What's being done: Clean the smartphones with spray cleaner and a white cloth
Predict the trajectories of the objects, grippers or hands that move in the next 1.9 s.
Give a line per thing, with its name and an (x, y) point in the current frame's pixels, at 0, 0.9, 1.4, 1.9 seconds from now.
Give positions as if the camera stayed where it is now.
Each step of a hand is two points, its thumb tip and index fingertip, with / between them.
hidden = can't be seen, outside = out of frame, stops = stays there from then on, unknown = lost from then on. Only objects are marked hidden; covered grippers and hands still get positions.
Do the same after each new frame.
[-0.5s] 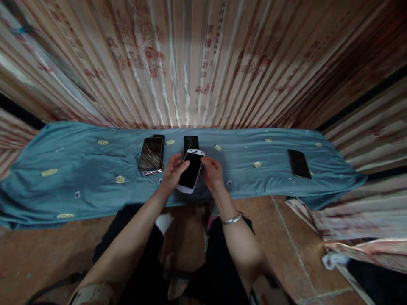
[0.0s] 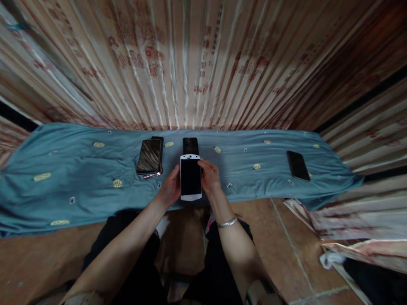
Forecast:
white smartphone: (191, 177) (182, 180) (181, 179) hidden
right hand: (197, 159)/(198, 161) (183, 167)/(175, 159) (185, 169)/(178, 163) (187, 170)/(178, 161)

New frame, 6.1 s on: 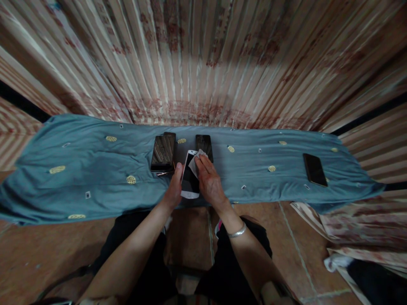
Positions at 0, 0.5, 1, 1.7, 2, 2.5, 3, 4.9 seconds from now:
white cloth: (197, 163) (198, 162) (194, 166) (192, 168) (194, 166) (192, 168) (190, 170) (194, 164)
left hand: (181, 158)/(197, 159) (182, 158)/(198, 159) (179, 155)/(195, 154) (175, 156)/(192, 152) (178, 156)/(194, 153) (179, 158)/(196, 154) (179, 156)/(195, 156) (183, 158)/(195, 158)
right hand: (201, 172)/(193, 157) (204, 171)/(196, 154) (201, 173)/(191, 158) (198, 174)/(189, 161) (200, 174)/(190, 160) (198, 175)/(187, 161) (195, 178)/(184, 164) (195, 179)/(183, 166)

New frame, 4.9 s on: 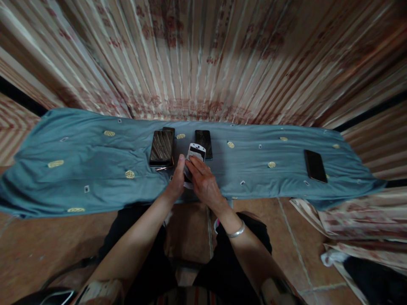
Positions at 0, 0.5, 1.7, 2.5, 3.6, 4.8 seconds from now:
white smartphone: (194, 164) (191, 162) (190, 162) (188, 162) (187, 160) (185, 158)
white cloth: (193, 159) (189, 162) (189, 165) (190, 166) (191, 165) (183, 166)
left hand: (182, 153)/(195, 154) (177, 152)/(196, 154) (175, 148)/(197, 149) (173, 147)/(194, 148) (171, 146)/(192, 145) (168, 150)/(191, 145)
right hand: (194, 174)/(181, 161) (193, 177)/(180, 164) (193, 175)/(181, 162) (194, 176)/(182, 164) (197, 174)/(186, 161) (187, 181)/(172, 172)

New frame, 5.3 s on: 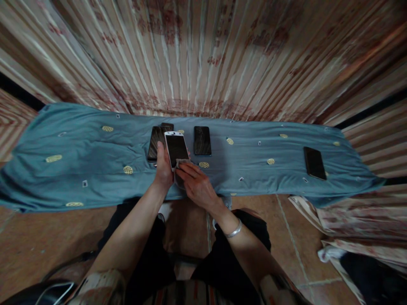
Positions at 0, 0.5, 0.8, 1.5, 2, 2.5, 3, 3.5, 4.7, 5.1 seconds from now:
white smartphone: (178, 152) (183, 151) (191, 152) (201, 148) (201, 142) stops
white cloth: (181, 167) (192, 169) (198, 166) (209, 161) (205, 153) (211, 153) (203, 158) (203, 158) (181, 161) (179, 167)
left hand: (159, 143)/(183, 140) (169, 137)/(188, 138) (176, 142)/(195, 139) (190, 135)/(204, 138) (194, 145)/(196, 146) (196, 142)/(195, 144) (202, 141)/(198, 145) (202, 144)/(197, 144) (181, 154)/(184, 158) (179, 161)/(179, 169)
right hand: (186, 177)/(171, 171) (198, 172)/(187, 161) (203, 165)/(197, 156) (208, 154)/(208, 157) (206, 147)/(205, 151) (215, 148)/(212, 148) (207, 155)/(204, 153) (206, 156)/(202, 154) unknown

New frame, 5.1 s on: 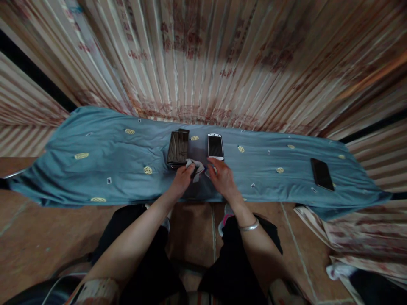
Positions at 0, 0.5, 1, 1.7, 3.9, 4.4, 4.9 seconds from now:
white cloth: (196, 169) (190, 172) (189, 166) (188, 170) (198, 165) hidden hidden
clear spray bottle with blue cap: hidden (212, 174) (202, 181) (200, 181) hidden hidden hidden
left hand: (196, 164)/(196, 171) (189, 166)/(191, 167) (191, 164)/(194, 169) (188, 166)/(192, 167) (185, 162)/(168, 144) (184, 161)/(168, 142) (185, 161)/(169, 141)
right hand: (206, 167)/(202, 161) (207, 174)/(206, 162) (198, 177)/(194, 161) (194, 181)/(190, 167) (205, 153)/(199, 157) unknown

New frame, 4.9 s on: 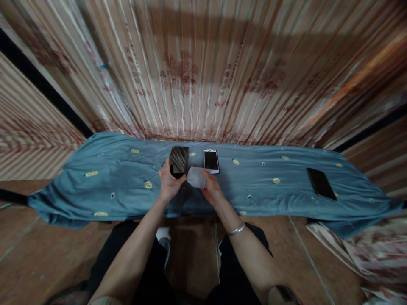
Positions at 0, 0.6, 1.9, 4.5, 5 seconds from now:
white cloth: hidden (206, 179) hidden (201, 167) (198, 167)
black smartphone: (179, 161) (194, 173) (192, 178) hidden (193, 187)
left hand: (185, 175)/(170, 157) (198, 191)/(186, 165) (187, 173)/(191, 177) unknown

